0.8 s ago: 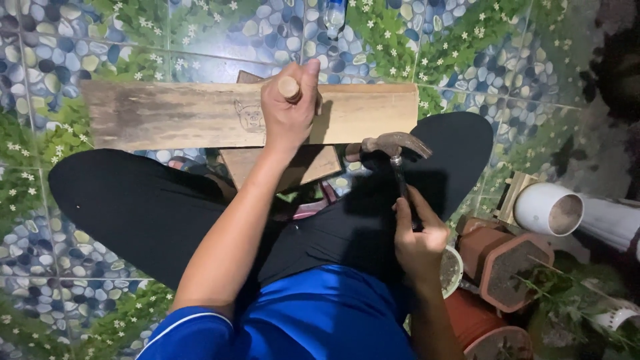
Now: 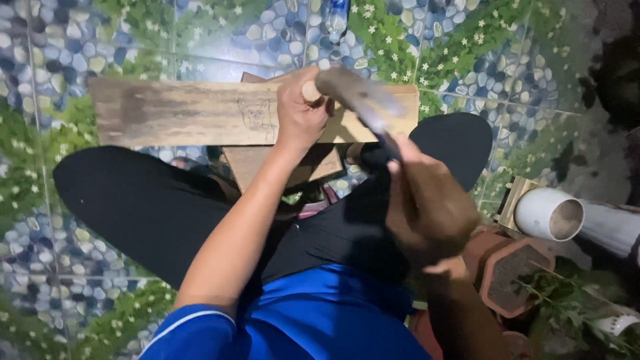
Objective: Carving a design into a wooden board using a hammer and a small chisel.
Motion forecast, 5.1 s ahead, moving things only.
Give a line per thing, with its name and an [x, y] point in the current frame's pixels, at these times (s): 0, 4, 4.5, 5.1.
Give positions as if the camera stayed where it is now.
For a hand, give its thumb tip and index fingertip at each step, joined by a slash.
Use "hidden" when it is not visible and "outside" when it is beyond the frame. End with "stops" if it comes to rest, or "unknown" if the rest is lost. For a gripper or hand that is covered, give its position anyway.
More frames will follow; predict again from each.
metal claw hammer: [385, 138] hidden hidden [411, 160]
small wooden-handled chisel: [311, 94] hidden hidden [214, 88]

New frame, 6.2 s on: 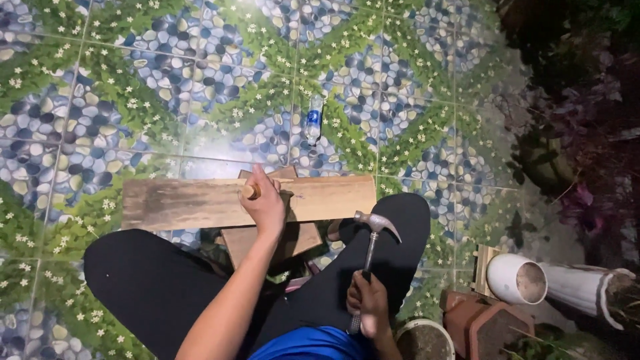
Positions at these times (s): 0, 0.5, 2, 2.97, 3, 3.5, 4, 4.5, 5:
metal claw hammer: [369, 253] [370, 252] [371, 244] [333, 216] [330, 213] [362, 225] [377, 237] [370, 235] [368, 233]
small wooden-handled chisel: [250, 193] [262, 188] [271, 199] [290, 182] [290, 182] [287, 184] [271, 177] [255, 178] [258, 180]
left hand: [257, 168]/[272, 186] [272, 174]/[280, 182] [284, 177]/[287, 195] [308, 169]/[306, 178] [308, 167]/[306, 181] [307, 169]/[298, 190] [286, 161]/[290, 181] [267, 160]/[271, 183] [272, 163]/[280, 179]
right hand: [357, 277]/[354, 280] [357, 275]/[353, 280] [360, 270]/[356, 276] [340, 237]/[337, 222] [339, 237]/[336, 223] [366, 254]/[360, 247] [382, 270]/[376, 262] [376, 268]/[370, 261] [373, 267]/[367, 261]

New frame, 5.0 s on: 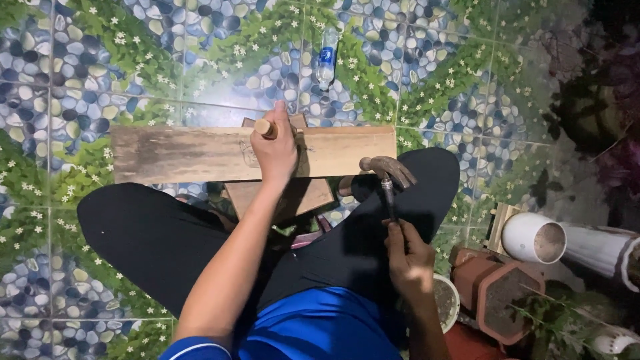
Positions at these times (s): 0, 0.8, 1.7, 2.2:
metal claw hammer: [388, 193] [362, 180] [372, 178] [374, 179]
small wooden-handled chisel: [265, 129] [295, 138] [272, 119] [275, 121]
left hand: [282, 108]/[291, 128] [307, 111]/[310, 142] [284, 95]/[297, 126] [289, 98]/[296, 129]
right hand: [392, 230]/[385, 222] [371, 207]/[359, 205] [378, 208]/[366, 201] [383, 210]/[368, 204]

